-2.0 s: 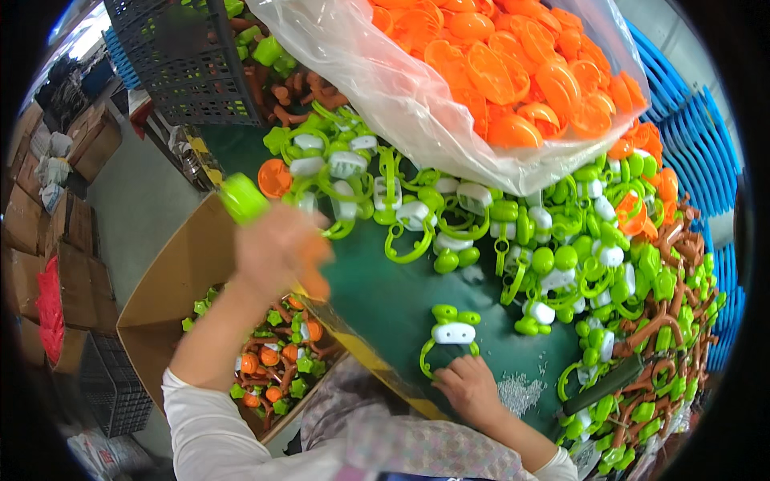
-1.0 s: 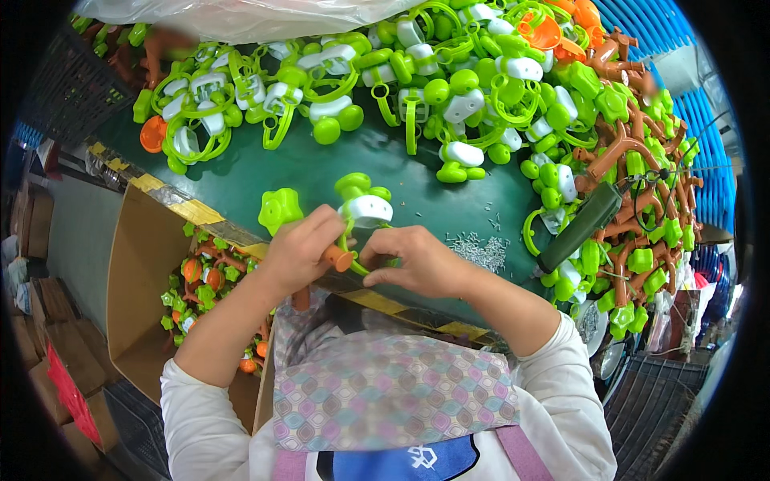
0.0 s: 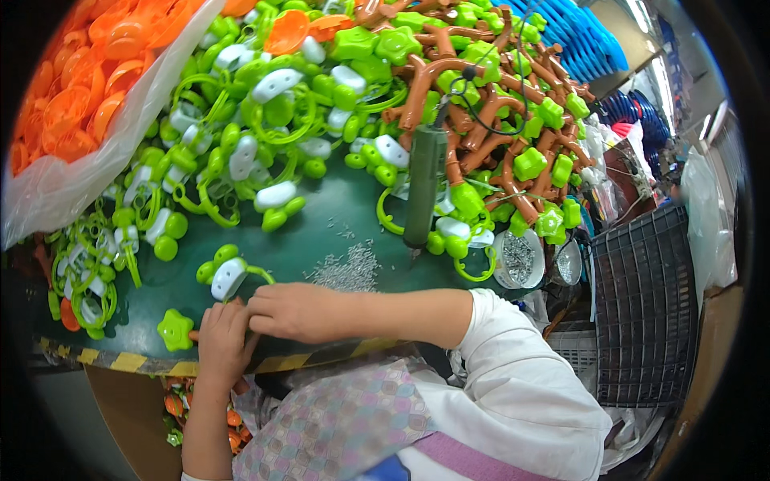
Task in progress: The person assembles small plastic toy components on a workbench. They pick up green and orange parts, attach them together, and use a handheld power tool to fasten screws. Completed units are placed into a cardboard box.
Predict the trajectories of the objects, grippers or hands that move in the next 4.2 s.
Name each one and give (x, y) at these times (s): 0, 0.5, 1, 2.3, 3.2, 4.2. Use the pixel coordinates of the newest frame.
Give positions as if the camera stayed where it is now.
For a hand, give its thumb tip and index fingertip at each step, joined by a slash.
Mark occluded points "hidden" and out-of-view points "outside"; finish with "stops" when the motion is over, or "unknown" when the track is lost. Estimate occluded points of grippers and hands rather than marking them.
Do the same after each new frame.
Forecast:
brown branch piece with green star: (192, 335) (192, 333) (191, 329) (183, 329) (189, 351) (187, 337)
green ring with white eye piece: (233, 281) (240, 286) (236, 278) (214, 268) (232, 296) (235, 289)
brown branch piece with green star: (421, 69) (425, 60) (315, 266) (286, 275) (294, 273) (296, 283)
left hand: (254, 333)/(251, 310) (257, 337)/(254, 326) (253, 335)/(246, 324) (263, 301)/(249, 274) (263, 343)/(244, 333) (258, 341)/(252, 325)
right hand: (273, 328)/(265, 319) (421, 94)/(419, 91) (303, 286)/(282, 268) (290, 284)/(277, 264) (291, 273)/(271, 260) (195, 41)/(181, 29)

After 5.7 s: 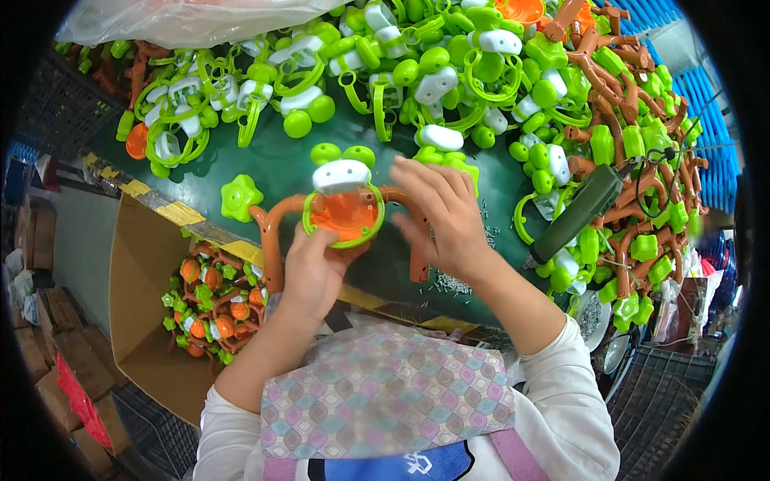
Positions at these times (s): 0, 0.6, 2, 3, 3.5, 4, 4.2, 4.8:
brown branch piece with green star: (267, 220) (247, 215) (242, 237) (250, 232) (297, 182) (310, 184) stops
green ring with white eye piece: (342, 188) (329, 190) (325, 193) (328, 196) (386, 228) (388, 239) (385, 238) (375, 232)
brown branch piece with green star: (417, 209) (399, 232) (406, 221) (404, 250) (390, 315) stops
orange half shell: (344, 216) (325, 225) hidden hidden hidden hidden hidden hidden
orange half shell with screw holes: hidden hidden (351, 230) (325, 235) (350, 245) stops
left hand: (333, 227)/(334, 198) (321, 217)/(296, 189) (328, 258)/(307, 206) (320, 249)/(315, 207) (338, 225)/(344, 204) (354, 227)/(346, 212) (351, 231)/(343, 210) (345, 238)/(338, 215)
right hand: (395, 223)/(386, 191) (283, 206)/(279, 199) (354, 256)/(361, 205) (346, 269)/(319, 215) (326, 197)/(326, 175) (376, 269)/(331, 216) (375, 265)/(341, 216) (427, 283)/(429, 278)

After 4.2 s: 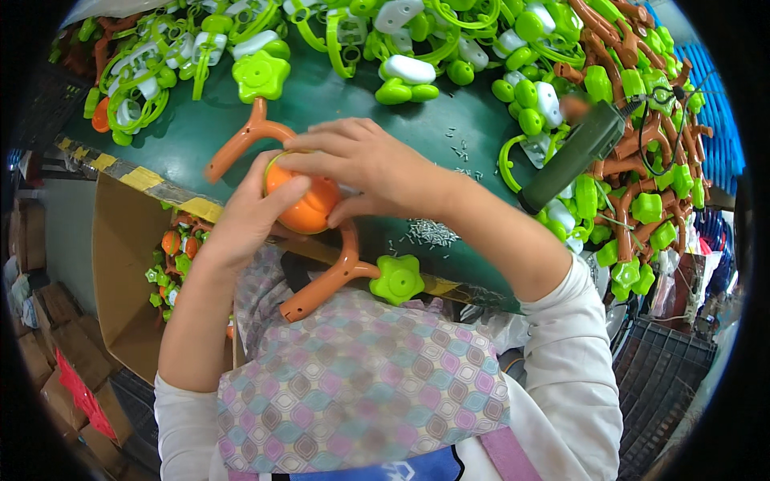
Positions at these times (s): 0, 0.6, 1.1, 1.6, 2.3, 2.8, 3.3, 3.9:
green ring with white eye piece: (346, 182) (336, 177) (323, 177) (316, 177) (332, 167) (341, 165) (339, 159) (341, 168)
left hand: (304, 175)/(301, 156) (299, 184)/(297, 162) (281, 187)/(282, 161) (272, 193)/(274, 161) (295, 174)/(294, 153) (305, 173)/(301, 152) (309, 176)/(303, 155) (310, 182)/(301, 154)
right hand: (336, 214)/(288, 156) (401, 235)/(403, 229) (389, 211)/(386, 198) (394, 245)/(384, 229) (418, 165)/(420, 154) (426, 156)/(429, 148) (342, 220)/(341, 209) (599, 169)/(621, 166)

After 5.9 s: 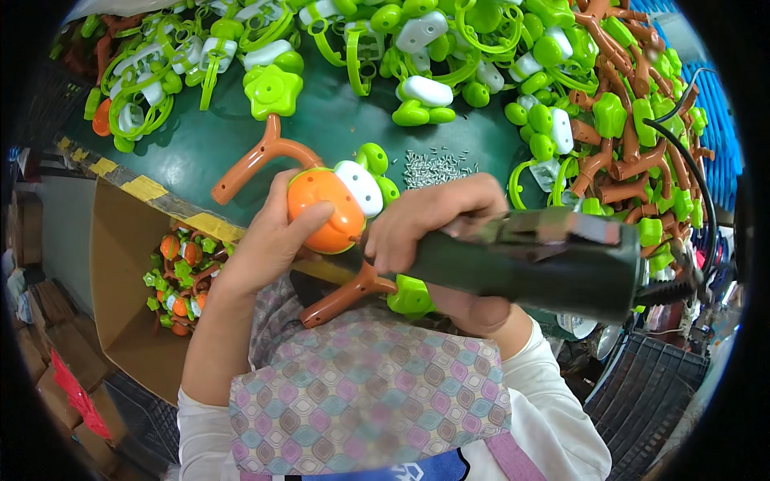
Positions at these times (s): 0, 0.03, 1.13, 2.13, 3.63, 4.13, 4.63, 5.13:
brown branch piece with green star: (271, 146) (273, 145) (267, 123) (266, 123) (263, 123) (262, 120) (280, 124) (275, 119)
green ring with white eye piece: (357, 190) (359, 189) (344, 178) (344, 169) (341, 163) (335, 153) (343, 165) (350, 174)
brown branch piece with green star: (367, 281) (368, 282) (348, 271) (349, 271) (346, 266) (342, 267) (361, 266) (350, 269)
orange half shell with screw holes: (325, 210) (326, 211) (309, 195) (318, 192) (317, 194) (307, 189) (313, 189) (318, 188)
dark green electric screwdriver: (517, 262) (512, 264) (527, 153) (524, 172) (490, 144) (460, 153) (385, 182) (578, 155)
left hand: (329, 203)/(311, 174) (330, 203)/(312, 174) (307, 191)/(290, 159) (324, 208)/(324, 191) (320, 196)/(311, 184) (295, 210)/(284, 193) (346, 230)/(327, 164) (331, 220)/(295, 148)
right hand: (511, 328)/(416, 199) (492, 334)/(403, 208) (555, 178)/(477, 95) (631, 249)/(521, 66) (606, 268)/(414, 36) (623, 292)/(362, 23) (340, 282)/(246, 156) (630, 238)/(495, 43)

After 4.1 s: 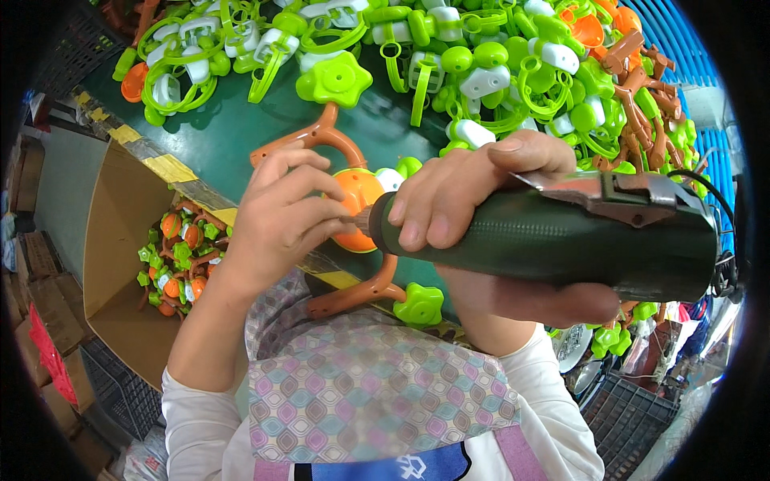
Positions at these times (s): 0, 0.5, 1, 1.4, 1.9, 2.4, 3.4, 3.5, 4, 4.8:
brown branch piece with green star: (324, 131) (328, 133) (329, 130) (338, 131) (347, 129) (344, 131) (340, 133) (338, 134) (356, 129) (120, 200)
green ring with white eye piece: (390, 180) (391, 190) (391, 198) (397, 200) (410, 196) (404, 178) (413, 209) (413, 211) (424, 191) (102, 217)
brown branch piece with green star: (380, 287) (384, 285) (377, 287) (386, 287) (398, 288) (396, 287) (391, 288) (393, 288) (403, 284) hidden
orange half shell with screw holes: (357, 209) (358, 208) (359, 206) (368, 213) (383, 211) (375, 211) (372, 207) (371, 205) (399, 199) (110, 226)
dark green electric screwdriver: (547, 238) (472, 236) (599, 237) (582, 171) (581, 227) (562, 217) (513, 142) (502, 148) (596, 242) (581, 243)
left hand: (340, 226)/(336, 209) (375, 249)/(367, 182) (365, 238)/(344, 163) (375, 242)/(371, 173) (396, 214)/(395, 201) (363, 201)/(369, 187) (395, 224)/(361, 173) (396, 225)/(362, 173) (426, 228)/(387, 164) (112, 206)/(99, 230)
right hand: (620, 339)/(510, 117) (431, 316)/(339, 180) (628, 302)/(571, 138) (590, 171)/(577, 136) (639, 285)/(610, 156) (623, 297)/(556, 120) (509, 180)/(402, 102) (515, 204)/(406, 113) (641, 331)/(629, 178) (595, 236)/(586, 231)

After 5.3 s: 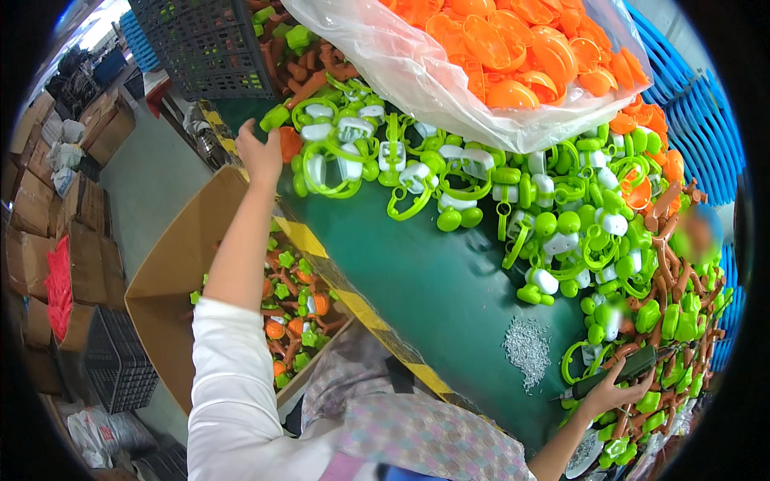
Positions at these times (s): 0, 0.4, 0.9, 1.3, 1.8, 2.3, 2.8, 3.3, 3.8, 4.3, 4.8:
brown branch piece with green star: (298, 96) (287, 80) (334, 253) (369, 277) (367, 281) (415, 302) (405, 302) (410, 298) (398, 297) (422, 306) (423, 310)
green ring with white eye piece: (414, 184) (414, 184) (414, 184) (415, 185) (449, 251) (470, 283) (479, 285) (473, 297) (462, 291) (454, 289) (448, 283)
left hand: (276, 131)/(255, 120) (264, 93)/(257, 90) (294, 243)/(294, 213) (368, 280)/(375, 259) (375, 290)/(378, 272) (427, 313)/(446, 301) (410, 313)/(439, 292) (408, 301)/(429, 285) (418, 298)/(426, 283) (430, 332)/(446, 324) (424, 327)/(436, 321)
right hand: (628, 360)/(653, 368) (614, 357)/(639, 355) (468, 322)/(472, 302) (429, 233)/(414, 209) (438, 300)/(446, 294) (449, 338)/(461, 323) (455, 332)/(460, 321) (455, 336)/(457, 322) (440, 348)/(444, 335) (500, 366)/(509, 355) (629, 414)/(635, 410)

